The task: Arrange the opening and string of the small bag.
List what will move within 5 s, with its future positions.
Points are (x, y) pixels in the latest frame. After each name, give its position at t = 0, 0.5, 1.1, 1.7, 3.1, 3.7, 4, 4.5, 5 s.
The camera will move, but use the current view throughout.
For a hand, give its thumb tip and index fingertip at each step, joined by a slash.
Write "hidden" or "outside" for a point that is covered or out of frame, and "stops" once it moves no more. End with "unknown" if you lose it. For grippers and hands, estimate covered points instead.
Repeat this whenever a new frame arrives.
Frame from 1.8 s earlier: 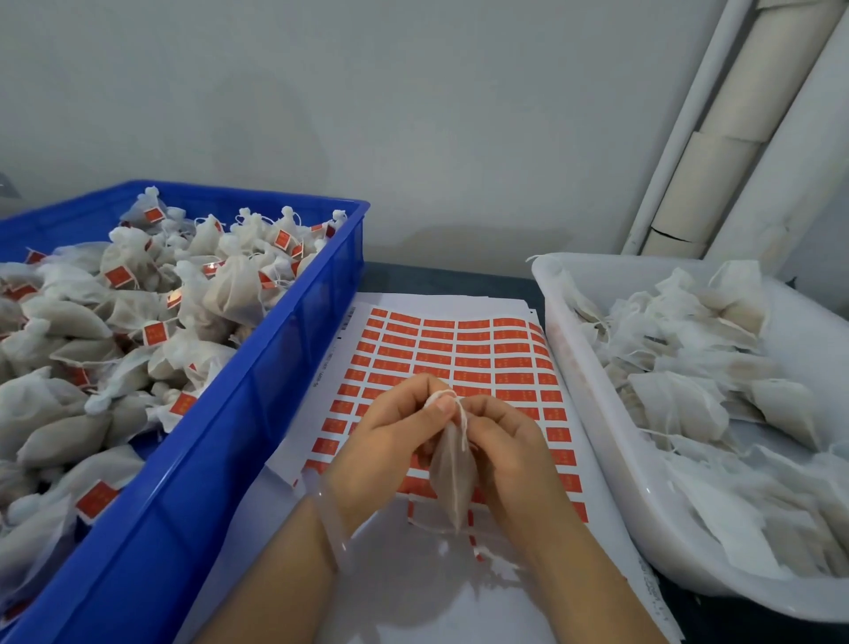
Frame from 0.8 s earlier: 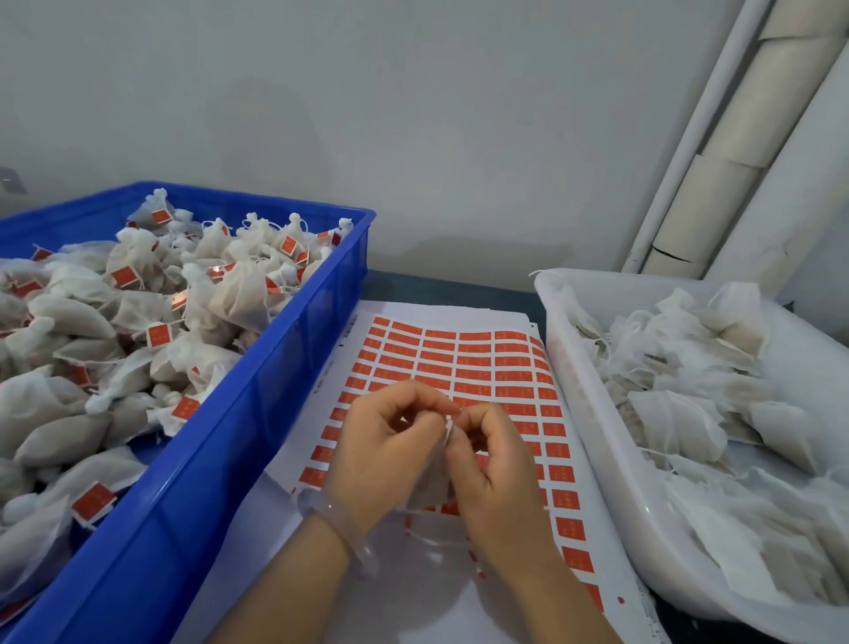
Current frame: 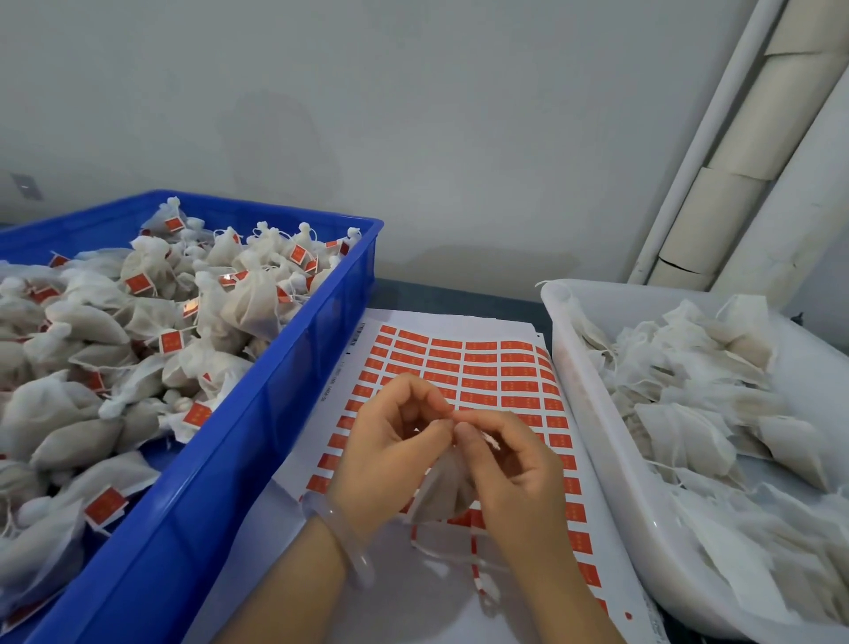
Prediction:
left hand: (456, 420)/(454, 409) (468, 437)/(484, 435) (454, 426)/(465, 411) (456, 426)/(466, 410) (447, 420)/(463, 418) (447, 427)/(462, 434) (438, 418)/(458, 425) (444, 415)/(459, 417) (471, 433)/(471, 426)
right hand: (461, 428)/(452, 415) (479, 421)/(464, 416) (463, 425)/(454, 425) (454, 429)/(452, 440) (452, 431)/(453, 439) (455, 434)/(452, 436) (438, 431)/(441, 413) (449, 428)/(449, 434) (460, 422)/(457, 433)

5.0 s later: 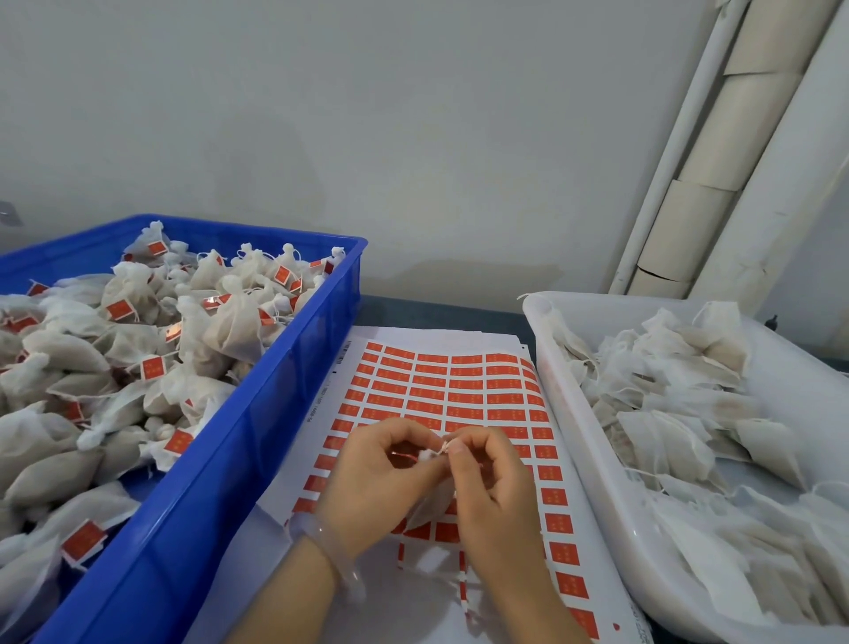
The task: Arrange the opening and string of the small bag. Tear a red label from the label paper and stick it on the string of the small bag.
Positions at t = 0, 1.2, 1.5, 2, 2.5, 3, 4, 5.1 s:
small white drawstring bag: (432, 499) (455, 510) (449, 508) (448, 501) (443, 501) (423, 490) (426, 487) (339, 439)
left hand: (455, 449)/(455, 442) (469, 473)/(461, 468) (462, 468)/(459, 456) (444, 468)/(451, 451) (440, 450)/(445, 461) (430, 448)/(437, 466) (429, 441)/(439, 459) (355, 359)/(356, 371)
right hand: (444, 439)/(441, 449) (480, 424)/(466, 433) (464, 433)/(454, 444) (464, 437)/(452, 442) (477, 436)/(468, 440) (478, 423)/(466, 442) (481, 423)/(467, 437) (401, 504)/(408, 512)

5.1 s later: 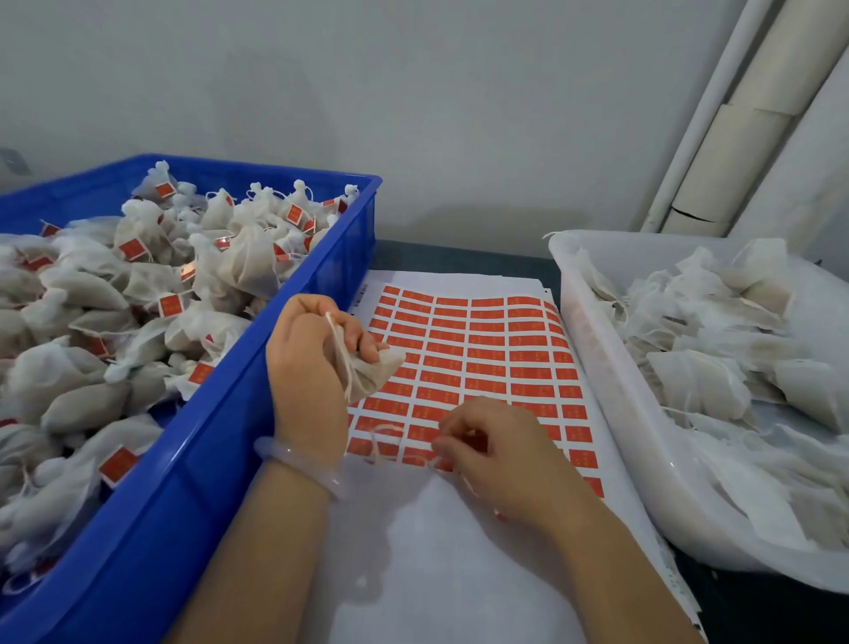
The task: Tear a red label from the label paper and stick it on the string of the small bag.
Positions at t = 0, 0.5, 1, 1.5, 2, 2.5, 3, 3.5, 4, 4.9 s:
thin white scrap strip of label paper: (387, 438) (436, 398) (434, 408) (441, 393) (487, 367) (487, 399) (428, 489) (471, 607) (452, 609) (452, 609)
left hand: (378, 285)/(379, 298) (403, 317)/(393, 349) (434, 441)/(425, 417) (419, 417)/(414, 393) (416, 421)/(414, 394) (417, 420)/(415, 394) (418, 413)/(418, 402) (418, 409)/(419, 396) (423, 427)/(421, 410) (443, 445)/(427, 407)
right hand: (425, 439)/(432, 445) (481, 377)/(478, 394) (465, 379)/(466, 393) (442, 401)/(448, 413) (504, 366)/(499, 375) (477, 402)/(477, 385) (445, 479)/(448, 472) (446, 620)/(469, 626) (435, 496)/(447, 419) (446, 427)/(452, 405)

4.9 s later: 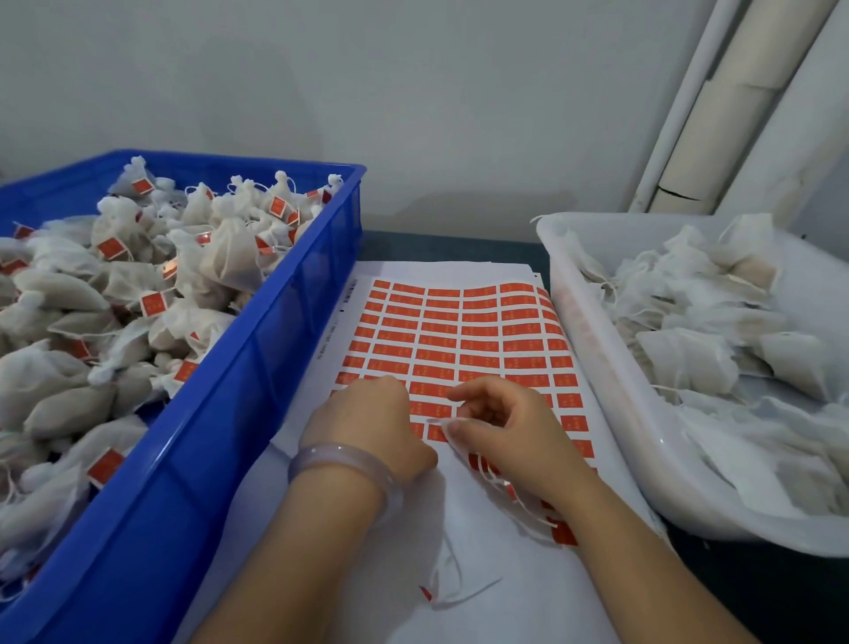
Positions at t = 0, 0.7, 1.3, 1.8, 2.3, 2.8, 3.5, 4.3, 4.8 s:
red label: (436, 433) (436, 433) (436, 433) (436, 433) (436, 433) (436, 433) (436, 433) (388, 450) (463, 353)
left hand: (437, 432)/(419, 396) (426, 426)/(411, 392) (432, 434)/(417, 402) (437, 436)/(424, 400) (438, 436)/(424, 403) (410, 411)/(398, 413) (397, 383)/(388, 384) (389, 381)/(381, 388) (383, 338)/(400, 356)
right hand: (439, 414)/(444, 392) (440, 413)/(443, 391) (439, 416)/(443, 393) (440, 415)/(443, 394) (437, 416)/(444, 396) (422, 430)/(407, 423) (410, 456)/(410, 436) (400, 435)/(400, 430) (487, 352)/(481, 364)

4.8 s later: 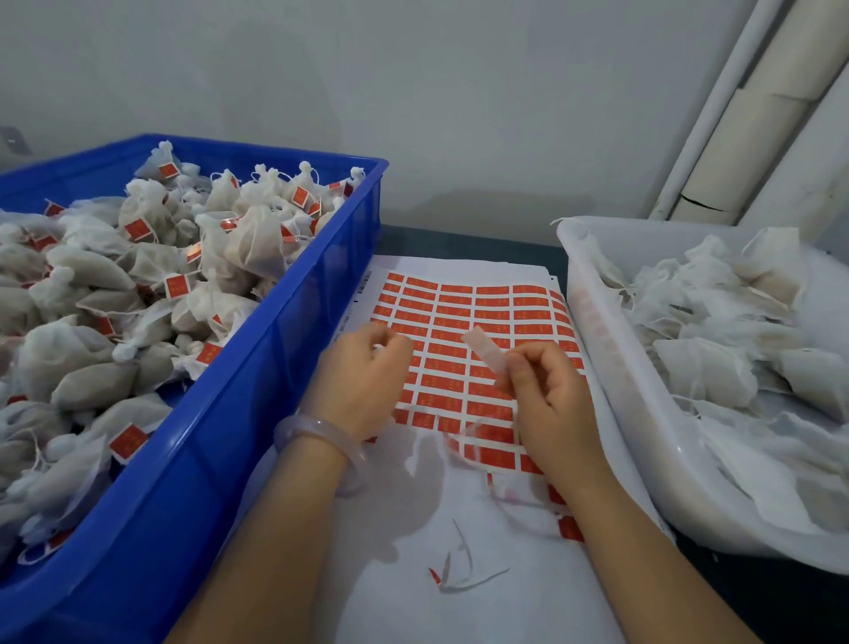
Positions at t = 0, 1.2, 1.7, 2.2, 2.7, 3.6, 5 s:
small white drawstring bag: hidden (453, 441) (462, 453) stops
red label: (486, 349) (493, 364) (482, 381) (481, 379) (481, 376) (493, 359) (492, 364)
left hand: (401, 331)/(417, 350) (488, 363)/(501, 341) (503, 403)/(521, 346) (506, 401)/(522, 344) (511, 393)/(519, 345) (495, 361)/(493, 342) (487, 356)/(499, 345)
right hand: (504, 350)/(498, 362) (513, 377)/(502, 365) (505, 382)/(497, 362) (508, 378)/(504, 358) (491, 365)/(488, 372) (497, 373)/(500, 357) (516, 367)/(520, 354)

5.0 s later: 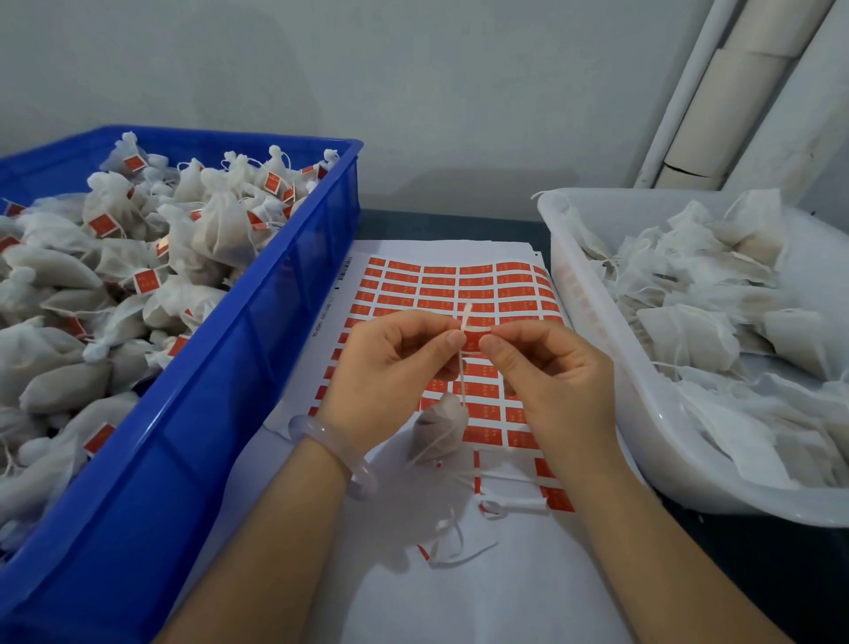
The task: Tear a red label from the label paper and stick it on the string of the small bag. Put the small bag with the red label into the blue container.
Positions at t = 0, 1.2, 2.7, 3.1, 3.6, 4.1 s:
small white drawstring bag: (439, 429) (439, 431) (431, 416) (466, 340) (310, 282) (173, 231)
red label: (471, 341) (472, 336) (451, 315) (449, 316) (219, 261) hidden
left hand: (462, 332)/(474, 320) (466, 341)/(475, 323) (438, 311)/(439, 311) (366, 284)/(394, 291) unknown
right hand: (492, 342)/(496, 329) (486, 344)/(488, 324) (416, 421)/(419, 405) (473, 323)/(465, 315) (225, 267)/(246, 276) (388, 193)/(391, 182)

